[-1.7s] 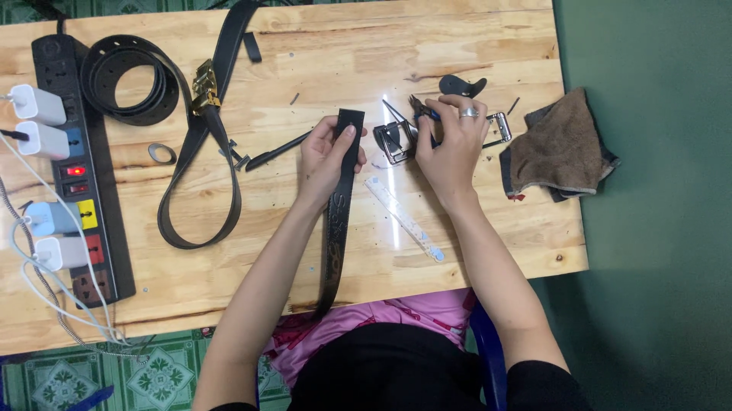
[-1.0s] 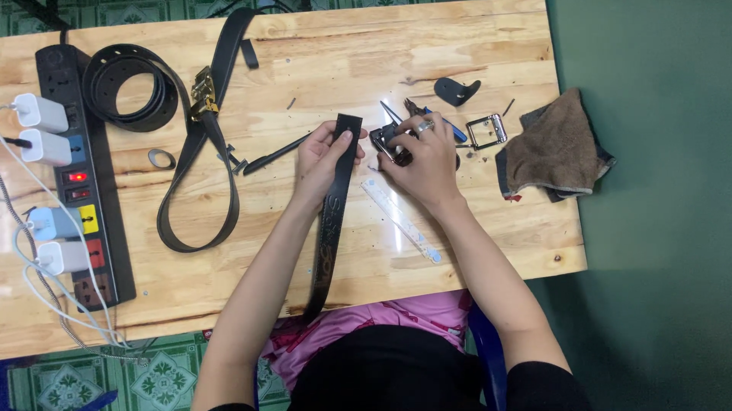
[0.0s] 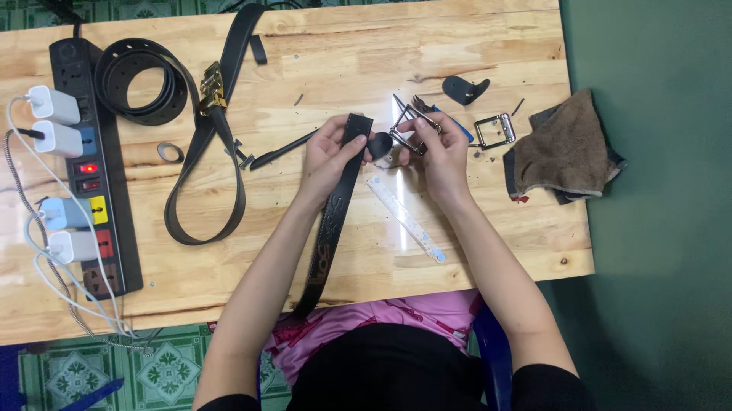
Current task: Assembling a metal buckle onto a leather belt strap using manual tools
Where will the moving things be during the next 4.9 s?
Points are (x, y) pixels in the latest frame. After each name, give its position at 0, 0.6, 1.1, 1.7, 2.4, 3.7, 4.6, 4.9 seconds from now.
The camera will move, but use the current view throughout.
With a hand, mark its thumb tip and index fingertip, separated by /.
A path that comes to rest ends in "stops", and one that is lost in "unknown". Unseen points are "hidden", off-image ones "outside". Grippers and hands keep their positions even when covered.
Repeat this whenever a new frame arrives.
black embossed belt strap: (333, 221) (323, 234) (332, 222) (328, 226) (328, 229) stops
metal pin buckle: (414, 129) (423, 117) (422, 114) (400, 118) (413, 122) (411, 130) (379, 142) (382, 135)
folded black leather tab: (381, 145) (377, 143) (377, 141) (367, 128) (338, 127) (360, 134) (346, 134) (344, 137)
left hand: (365, 138)/(362, 118) (376, 161)/(378, 131) (367, 143)/(362, 111) (363, 134)/(350, 110) (353, 128)/(362, 118) (372, 145)/(353, 128) (364, 138)/(336, 143) (363, 135)/(335, 142)
right hand: (417, 119)/(413, 121) (410, 126)/(424, 113) (417, 131)/(420, 112) (403, 136)/(396, 120) (399, 140)/(399, 129) (409, 129)/(392, 135) (379, 145)/(373, 144) (382, 141)/(379, 144)

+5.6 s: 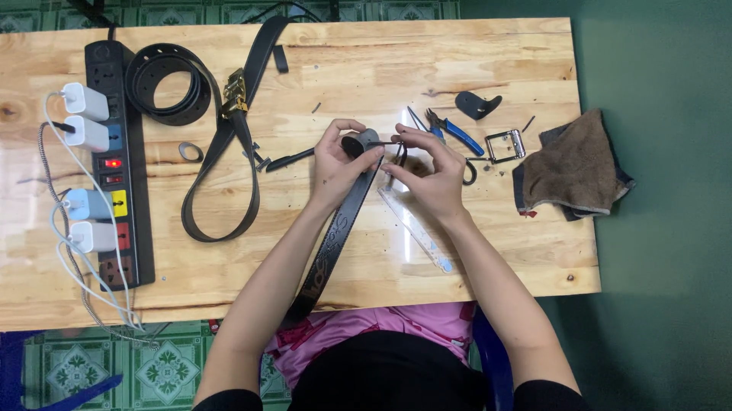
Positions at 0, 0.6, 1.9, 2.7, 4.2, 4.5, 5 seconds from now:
metal pin buckle: (399, 151) (403, 157) (397, 155) (390, 151) (381, 146) (389, 146) (394, 156)
folded black leather tab: (359, 143) (373, 153) (388, 153) (391, 150) (390, 143) (395, 140) (406, 148)
left hand: (384, 151)/(364, 130) (357, 145)/(391, 135) (376, 151)/(385, 138) (375, 149)/(377, 138) (378, 154)/(364, 129) (392, 166)/(375, 129) (394, 166)/(391, 137)
right hand: (380, 165)/(400, 137) (386, 172)/(396, 146) (384, 170)/(392, 133) (379, 177)/(395, 131) (388, 158)/(402, 125) (405, 147)/(414, 127) (416, 146)/(417, 138)

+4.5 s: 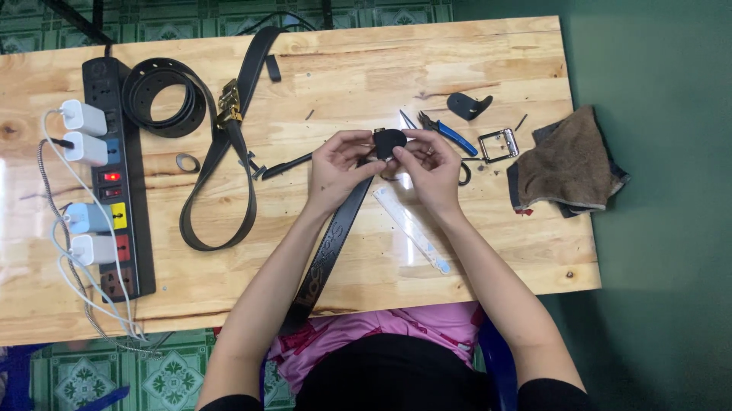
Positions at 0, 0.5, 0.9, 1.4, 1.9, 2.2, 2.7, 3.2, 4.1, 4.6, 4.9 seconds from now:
metal pin buckle: (383, 148) (388, 158) (391, 176) (379, 172) (368, 162) (365, 164) (364, 162) (368, 171) (378, 183) stops
folded black leather tab: (389, 143) (400, 150) (399, 152) (386, 168) (391, 172) (413, 143) (405, 145) (415, 140) (419, 138) (407, 145) (398, 147)
left hand: (386, 169)/(368, 132) (388, 168)/(384, 140) (384, 163)/(385, 158) (376, 152)/(376, 149) (364, 142)/(361, 148) (359, 143)/(354, 152) (351, 138)/(347, 149) (359, 146)/(357, 153) (391, 172)/(396, 160) (391, 170)/(395, 159) (387, 164)/(381, 148)
right hand: (399, 149)/(406, 129) (409, 148)/(410, 140) (408, 145)/(408, 140) (396, 158)/(398, 157) (403, 163)/(401, 167) (430, 139)/(429, 141) (410, 147)/(415, 147) (425, 133)/(425, 133) (427, 131)/(427, 140) (415, 138)/(419, 145) (397, 152)/(401, 147)

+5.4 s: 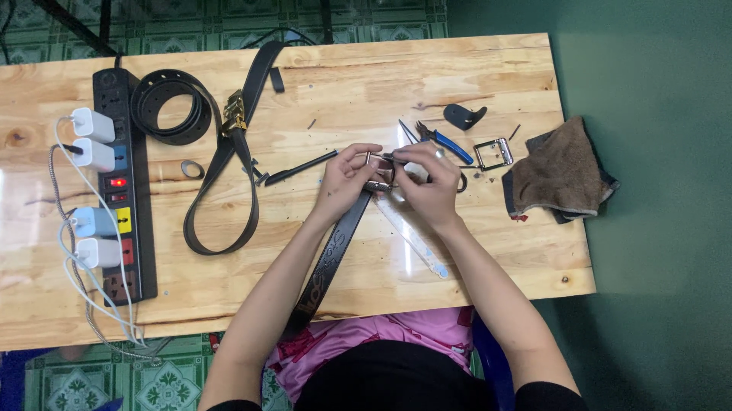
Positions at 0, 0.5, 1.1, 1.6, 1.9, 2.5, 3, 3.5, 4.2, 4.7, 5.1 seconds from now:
folded black leather tab: (395, 167) (389, 162) (386, 160) (389, 158) (390, 164) (388, 163) (384, 165) (389, 159) (422, 136) (399, 142) (395, 149)
left hand: (376, 162)/(380, 147) (375, 164)/(382, 147) (378, 168)/(385, 150) (379, 165)/(385, 142) (385, 175)/(388, 142) (382, 172)/(381, 148) (378, 164)/(382, 148) (377, 162)/(383, 152) (380, 157)/(378, 149) (382, 165)/(380, 161) (382, 165)/(381, 163)
right hand: (392, 159)/(391, 157) (388, 169)/(384, 169) (390, 168)/(385, 167) (393, 164)/(388, 167) (392, 168)/(390, 172) (391, 170)/(390, 174) (386, 169)/(385, 170) (395, 162)/(394, 160) (416, 144)/(421, 141) (412, 148)/(412, 139) (407, 150)/(410, 141)

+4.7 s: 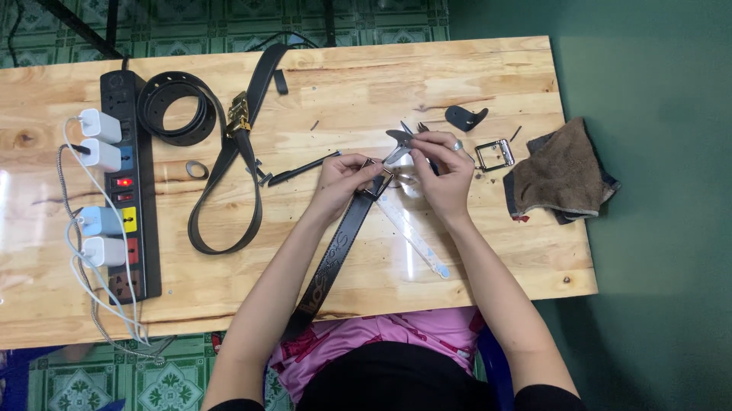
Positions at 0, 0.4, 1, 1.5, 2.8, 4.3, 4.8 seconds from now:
metal pin buckle: (375, 180) (377, 183) (378, 183) (379, 180) (386, 169) stops
folded black leather tab: (399, 144) (395, 151) (398, 161) (383, 170) (387, 163) (386, 163) (387, 157)
left hand: (383, 166)/(381, 162) (382, 167)/(381, 164) (385, 171)/(382, 161) (384, 172)/(379, 156) (388, 173)/(387, 149) stops
right hand: (412, 149)/(411, 141) (407, 152)/(410, 142) (411, 151)/(410, 157) (398, 162)/(394, 156) (393, 164)/(399, 161) (397, 160)/(396, 154) (398, 159)/(398, 156)

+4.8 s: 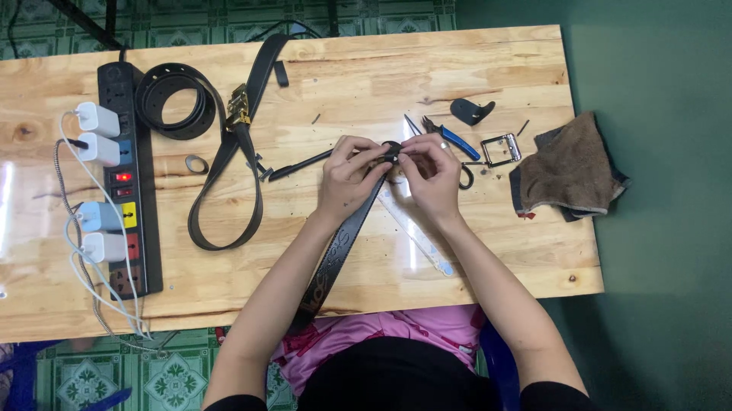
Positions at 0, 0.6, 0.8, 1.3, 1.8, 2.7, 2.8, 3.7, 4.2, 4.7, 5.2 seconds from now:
folded black leather tab: (389, 152) (380, 168) (381, 165) (394, 166) (395, 165) (390, 161) (388, 161) (389, 156) (391, 154) (403, 154) (409, 139)
left hand: (389, 160)/(388, 143) (390, 170)/(383, 156) (388, 165)/(387, 154) (390, 168)/(390, 167) (392, 170)/(388, 154) (389, 164)/(386, 146) stops
right hand: (401, 154)/(400, 151) (396, 157)/(398, 157) (399, 156)/(401, 155) (411, 148)/(413, 149) (416, 146)/(417, 147) (405, 151)/(409, 148) (402, 153)/(402, 151) (398, 159)/(398, 153) (392, 160)/(395, 155) (391, 163)/(416, 126) (401, 156)/(435, 116)

